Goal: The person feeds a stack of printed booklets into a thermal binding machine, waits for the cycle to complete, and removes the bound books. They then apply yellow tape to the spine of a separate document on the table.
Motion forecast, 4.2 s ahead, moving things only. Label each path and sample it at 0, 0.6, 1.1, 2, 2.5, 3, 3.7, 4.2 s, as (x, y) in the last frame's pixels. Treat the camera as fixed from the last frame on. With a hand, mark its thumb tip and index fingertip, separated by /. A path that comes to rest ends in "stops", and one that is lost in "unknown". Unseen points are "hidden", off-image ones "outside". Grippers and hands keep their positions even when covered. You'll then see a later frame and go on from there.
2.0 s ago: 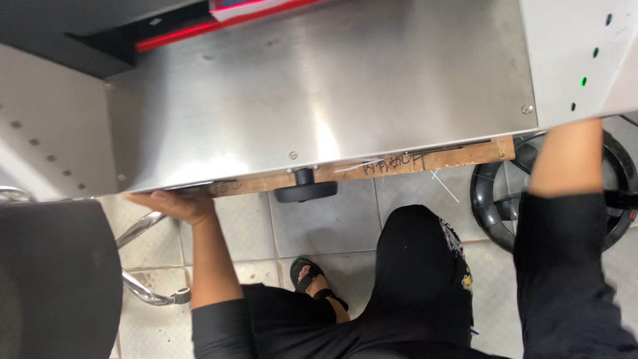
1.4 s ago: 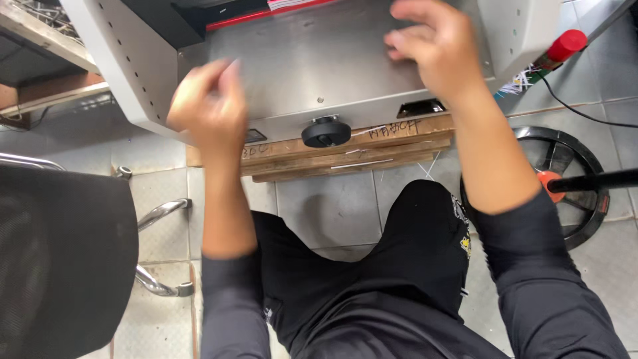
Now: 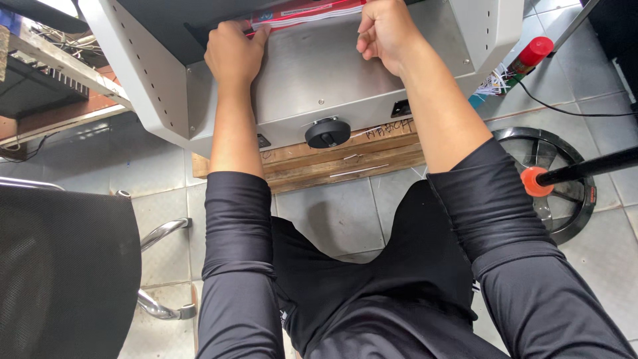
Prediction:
red Running Talent 2 booklets: (307, 14) (320, 66) (329, 96) (331, 123) (332, 129) (317, 171) (58, 138) outside
left hand: (272, 18)/(247, 15) (274, 123)/(257, 112) (279, 171)/(275, 168) (321, 190)/(319, 172) (315, 188)/(298, 169) (216, 254)/(221, 216) unknown
right hand: (358, 17)/(361, 17) (409, 135)/(415, 112) (409, 124)/(397, 127) (376, 203)/(369, 209) (438, 111)/(405, 126) (463, 58)/(407, 113) unknown

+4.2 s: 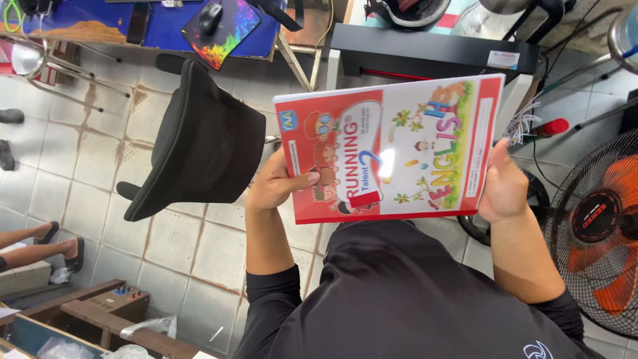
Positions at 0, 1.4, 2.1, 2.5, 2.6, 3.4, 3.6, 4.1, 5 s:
red Running Talent 2 booklets: (387, 150) (511, 158) (522, 158) (443, 159) (438, 160) (445, 208) (446, 211) (442, 212) (428, 211)
left hand: (315, 177)/(318, 146) (457, 240)/(468, 248) (407, 203)/(421, 208) (368, 181)/(360, 161) (367, 175)/(358, 156) (465, 215)/(464, 227) (462, 214)/(460, 228) (464, 232)/(454, 245) (456, 222)/(444, 231)
right hand: (493, 145)/(456, 128) (557, 185)/(559, 153) (554, 196)/(569, 152) (516, 200)/(517, 177) (512, 202)/(513, 176) (476, 227)/(479, 201) (473, 228)/(476, 203) (481, 234)/(480, 209) (468, 228)/(467, 201)

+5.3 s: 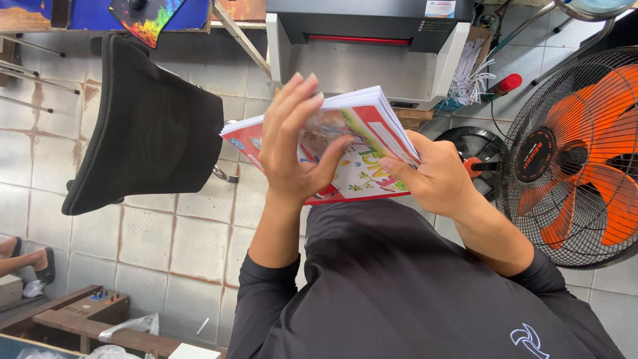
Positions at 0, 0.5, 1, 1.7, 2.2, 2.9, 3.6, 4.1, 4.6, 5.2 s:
red Running Talent 2 booklets: (334, 148) (321, 171) (243, 223) (135, 351) outside outside outside outside outside outside
left hand: (352, 132)/(317, 100) (319, 166)/(298, 151) (207, 244)/(194, 250) outside outside outside outside outside outside outside
right hand: (383, 162)/(382, 138) (347, 167)/(333, 150) (247, 221)/(230, 207) outside outside outside outside outside outside outside

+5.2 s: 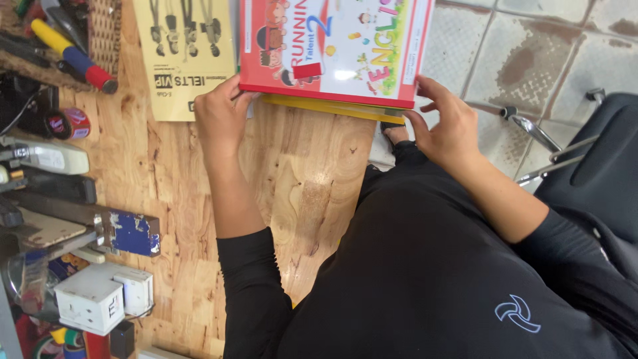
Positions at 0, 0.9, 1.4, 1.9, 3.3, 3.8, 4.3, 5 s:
red Running Talent 2 booklets: (334, 45) outside outside outside outside outside stops
stack of green- and yellow-spined books: (334, 108) (334, 108) (334, 108) (334, 108) (290, 81) (298, 81) stops
stack of yellow IELTS booklets: (189, 55) (196, 66) (188, 67) (180, 43) (180, 43) (180, 43) (191, 20) (193, 115)
left hand: (254, 94)/(247, 73) (217, 100)/(225, 95) (219, 79)/(224, 77) (250, 113)/(256, 112) (305, 74)/(313, 58) (305, 91)/(314, 84) (231, 98)/(239, 90) (222, 179)/(199, 183)
right hand: (406, 111)/(421, 77) (428, 94)/(432, 89) outside outside outside outside outside (164, 50)/(191, 50)

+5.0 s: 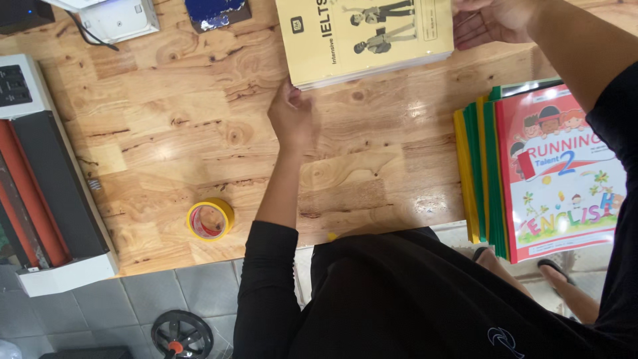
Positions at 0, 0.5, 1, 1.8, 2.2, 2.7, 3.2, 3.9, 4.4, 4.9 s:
stack of yellow IELTS booklets: (367, 38) (346, 39) (355, 42) (405, 31) stops
single yellow IELTS booklet: hidden hidden hidden hidden hidden hidden hidden (322, 98) (309, 196) (307, 199)
yellow tape roll: (210, 218) (210, 218) (210, 218) (214, 204) (171, 180) (144, 165) (126, 149) stops
left hand: (310, 98)/(293, 72) (288, 88)/(251, 54) (290, 81)/(245, 50) (240, 219)/(224, 218) (188, 198)/(172, 193) (140, 183)/(136, 176) (182, 139)/(156, 119) (301, 143)/(321, 126) (283, 242)/(275, 229) (272, 239)/(272, 235)
right hand: (452, 3)/(443, 22) (424, 82)/(452, 15) (424, 61)/(437, 24) (375, 157)/(378, 141) (372, 162)/(372, 150) (382, 158)/(383, 151) (372, 156)/(376, 146) (381, 176)/(397, 166) (370, 226)/(369, 215) (372, 223)/(370, 220)

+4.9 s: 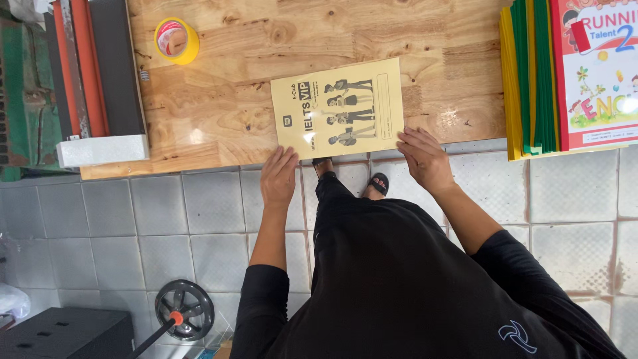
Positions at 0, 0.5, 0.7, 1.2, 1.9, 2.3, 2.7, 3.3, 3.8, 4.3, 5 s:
yellow tape roll: (176, 41) (176, 41) (176, 41) (176, 41) (335, 112) (355, 150) (367, 168) (404, 166) (384, 150) (374, 145) (370, 143)
left hand: (294, 160)/(295, 155) (295, 160)/(297, 155) (298, 160)/(298, 155) (208, 66)/(191, 51) (310, 139)/(308, 124) (326, 188)/(318, 134) (359, 214)/(344, 187) (381, 217)/(372, 199) (366, 188)/(351, 169) (357, 174)/(343, 156) (354, 173)/(349, 158)
right hand: (400, 148)/(399, 143) (404, 147)/(402, 144) (407, 145)/(404, 144) (412, 132)/(411, 126) (325, 146)/(320, 117) (366, 178)/(364, 176) (379, 196)/(377, 188) (369, 189)/(376, 170) (369, 176)/(374, 164) (369, 174)/(369, 164) (366, 172)/(365, 161)

